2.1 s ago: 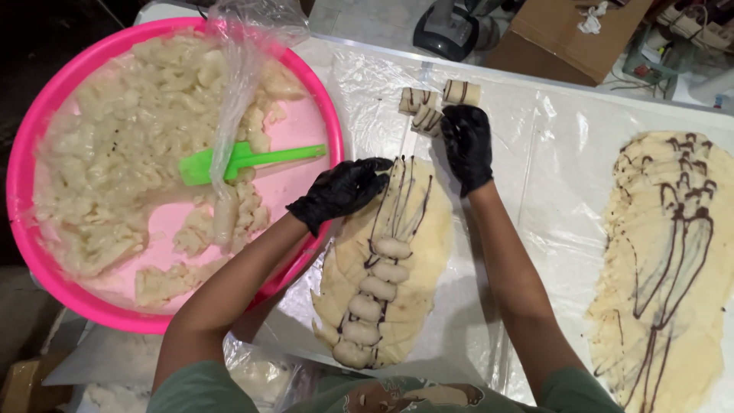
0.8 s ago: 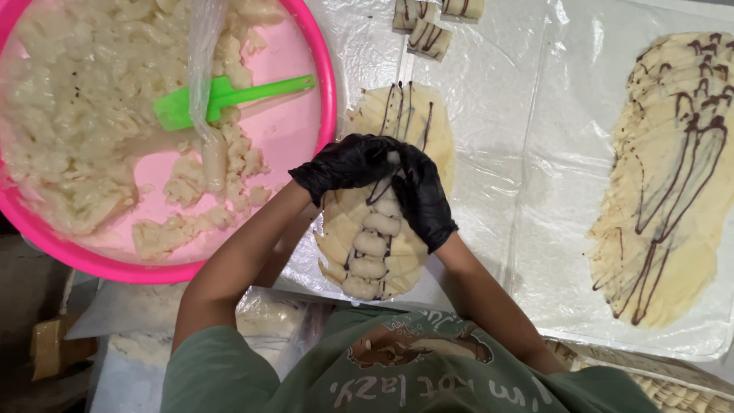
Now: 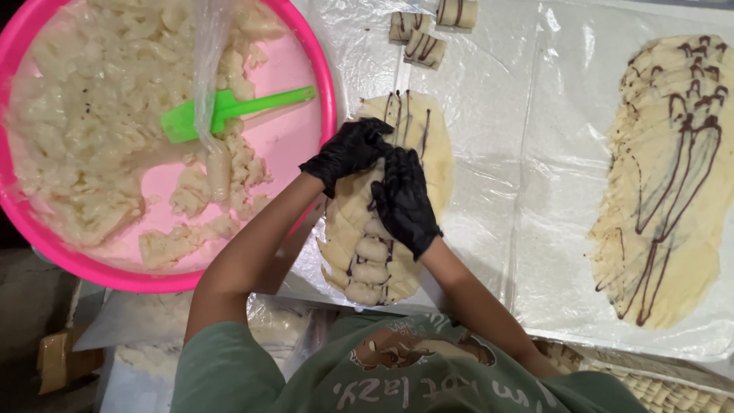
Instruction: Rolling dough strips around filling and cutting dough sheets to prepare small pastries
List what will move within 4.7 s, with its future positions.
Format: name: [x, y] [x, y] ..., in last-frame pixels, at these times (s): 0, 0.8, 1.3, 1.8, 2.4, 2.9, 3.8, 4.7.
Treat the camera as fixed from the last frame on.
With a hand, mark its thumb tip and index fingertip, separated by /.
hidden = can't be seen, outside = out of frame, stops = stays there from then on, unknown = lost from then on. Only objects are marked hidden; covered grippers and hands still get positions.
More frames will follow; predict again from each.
filled striped dough roll: [389, 149] [402, 161] [407, 166] [413, 156] [407, 138] [406, 138] [406, 128] [409, 104]
left hand: [386, 145]/[392, 125] [387, 171]/[385, 140] [382, 166]/[383, 145] [426, 172]/[427, 146] [413, 120]/[401, 99] [402, 138]/[400, 104] [398, 156]/[403, 120] [409, 110]/[411, 83]
right hand: [376, 182]/[389, 154] [421, 182]/[432, 151] [436, 187]/[445, 164] [455, 174]/[455, 174] [399, 167]/[396, 147] [390, 176]/[388, 157] [408, 152]/[412, 131] [407, 111]/[411, 81]

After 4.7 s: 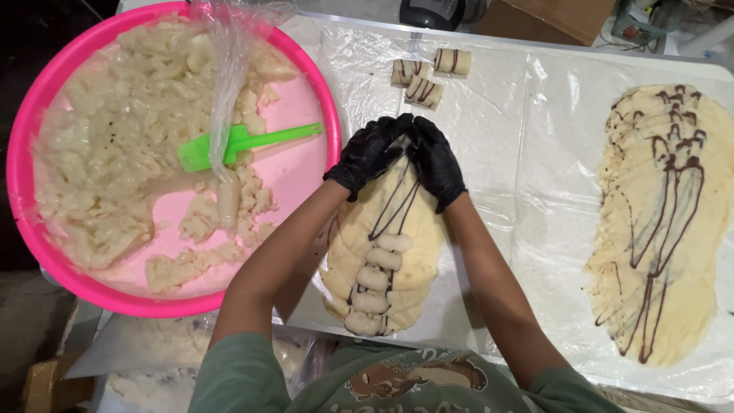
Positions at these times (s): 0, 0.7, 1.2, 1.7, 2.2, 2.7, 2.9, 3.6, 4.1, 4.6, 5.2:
filled striped dough roll: [405, 140] [413, 121] [412, 115] stops
filled striped dough roll: [393, 242] [393, 242] [391, 245] [379, 226] [383, 228] [386, 224] [388, 222] [392, 224] [399, 225] [403, 196] [398, 197]
left hand: [404, 146]/[406, 122] [390, 143]/[398, 125] [372, 254]/[394, 219] [377, 242]/[394, 208] [386, 217]/[386, 184] [376, 218]/[368, 195] [383, 235]/[378, 205] [368, 227]/[374, 210] [406, 242]/[422, 248] [414, 202]/[409, 181] [398, 192]/[393, 167]
right hand: [402, 147]/[405, 120] [413, 125]/[412, 108] [400, 263]/[405, 222] [391, 249]/[393, 216] [384, 262]/[385, 243] [373, 247]/[385, 213] [390, 243]/[415, 214] [433, 247]/[432, 226] [430, 246]/[432, 227] [396, 225]/[392, 208] [380, 228]/[378, 212]

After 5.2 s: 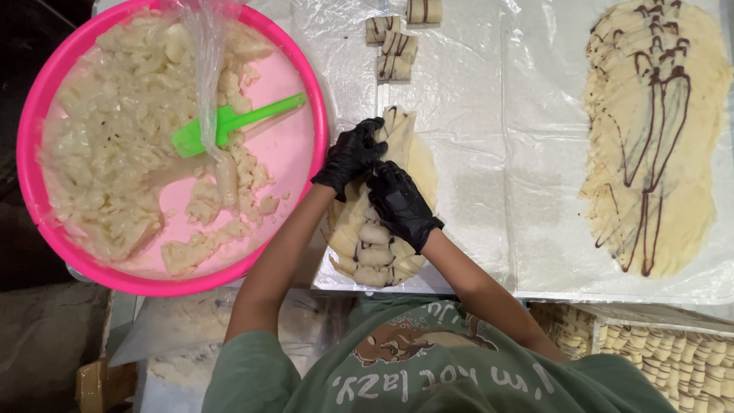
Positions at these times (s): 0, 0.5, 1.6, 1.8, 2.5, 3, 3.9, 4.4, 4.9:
filled striped dough roll: [391, 149] [386, 149] [397, 111] [391, 108] [402, 92] stops
filled striped dough roll: [381, 209] [381, 209] [381, 209] [381, 209] [375, 202] [369, 187] [384, 179] [382, 185] [389, 180]
left hand: [389, 142]/[382, 119] [371, 151]/[379, 128] [388, 105]/[375, 89] [365, 113]/[359, 92] [371, 212]/[374, 182] [367, 187]/[360, 166] [373, 189]/[373, 156] [369, 206]/[371, 179] [389, 207]/[402, 196]
right hand: [378, 182]/[374, 167] [391, 155]/[392, 134] [400, 116]/[403, 95] [397, 103]/[392, 86] [378, 222]/[377, 183] [363, 222]/[371, 190] [374, 198]/[403, 171] [421, 205]/[422, 187] [419, 206]/[423, 187]

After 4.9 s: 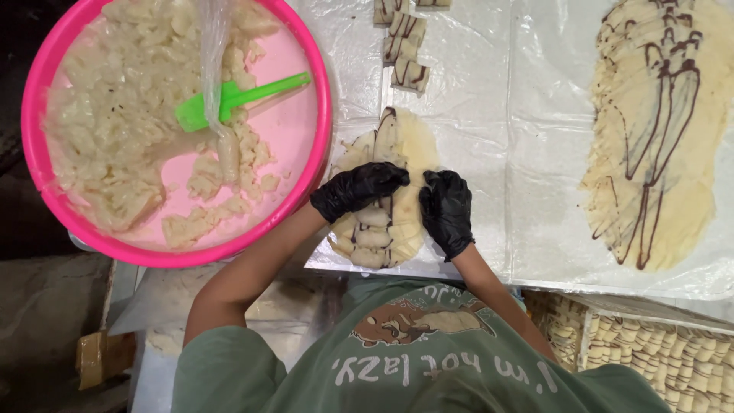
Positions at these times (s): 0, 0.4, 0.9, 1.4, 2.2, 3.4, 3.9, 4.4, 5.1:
filled striped dough roll: [392, 164] [394, 165] [389, 150] [384, 148] [393, 142] [394, 113] stops
filled striped dough roll: [374, 216] [374, 216] [374, 216] [374, 216] [374, 216] [374, 216] [371, 212] [368, 200] [370, 199]
left hand: [392, 190]/[405, 180] [396, 166]/[402, 154] [398, 140]/[393, 114] [375, 140]/[377, 118] [385, 153]/[389, 125] [358, 223]/[358, 187] [367, 218]/[366, 181] [363, 209]/[364, 184] [368, 216]/[369, 184]
right hand: [422, 191]/[426, 173] [426, 180]/[430, 163] [371, 167]/[369, 151] [376, 187]/[374, 168] [400, 165]/[401, 143] [427, 188]/[422, 169] [379, 216]/[382, 188] [381, 204]/[384, 184] [382, 194]/[386, 174]

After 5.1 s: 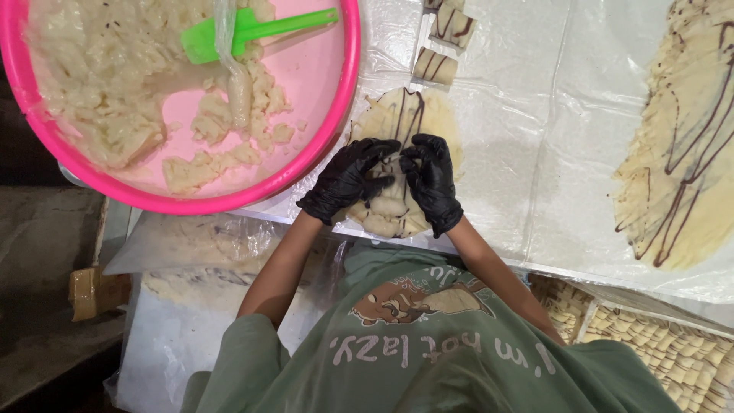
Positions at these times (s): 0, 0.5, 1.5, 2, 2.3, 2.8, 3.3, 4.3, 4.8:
filled striped dough roll: [392, 164] [396, 162] [404, 158] [403, 158] [397, 146] [403, 151] [406, 148] [402, 150] [410, 124]
left hand: [392, 183]/[398, 148] [379, 148]/[379, 129] [389, 168]/[390, 133] [368, 162]/[368, 143] [369, 166]/[370, 148] [391, 166]/[396, 151] [406, 183]/[415, 169] [393, 175]/[404, 140] [403, 114]/[388, 93]
right hand: [408, 160]/[416, 138] [371, 182]/[383, 151] [428, 178]/[439, 151] [444, 160]/[445, 145] [386, 177]/[379, 157] [410, 175]/[409, 157] [415, 154]/[425, 141] [413, 171]/[412, 156] [423, 121]/[438, 106]

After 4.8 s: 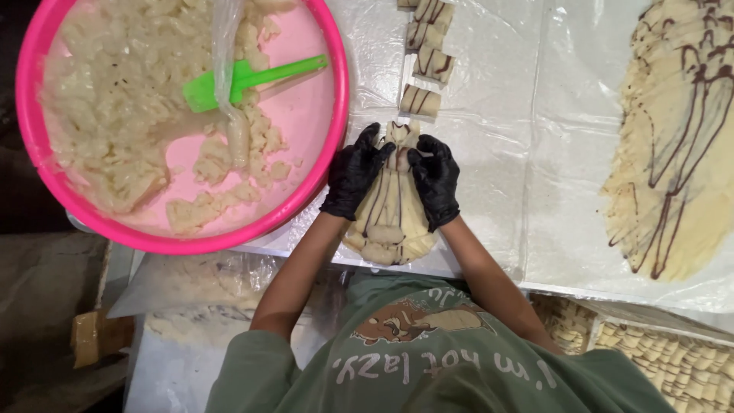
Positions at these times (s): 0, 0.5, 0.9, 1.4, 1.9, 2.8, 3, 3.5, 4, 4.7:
filled striped dough roll: [399, 157] [399, 140] [408, 120] [417, 130] [406, 129] stops
filled striped dough roll: [385, 234] [385, 234] [385, 234] [385, 234] [387, 233] [393, 230] [393, 228] [385, 222] [384, 205] [387, 209]
left hand: [392, 148]/[377, 130] [392, 150]/[385, 119] [400, 107]/[383, 91] [417, 145]/[429, 119] [367, 250]/[374, 194] [401, 246]/[405, 193] [399, 238]/[405, 191] [391, 241]/[389, 201] [384, 218]/[382, 198] [380, 217]/[371, 190]
right hand: [411, 153]/[424, 139] [408, 151]/[413, 125] [423, 111]/[437, 92] [436, 188]/[436, 177] [389, 246]/[393, 206] [400, 240]/[404, 205] [394, 247]/[395, 211] [397, 220]/[395, 210] [386, 216]/[389, 198] [388, 234]/[404, 203]

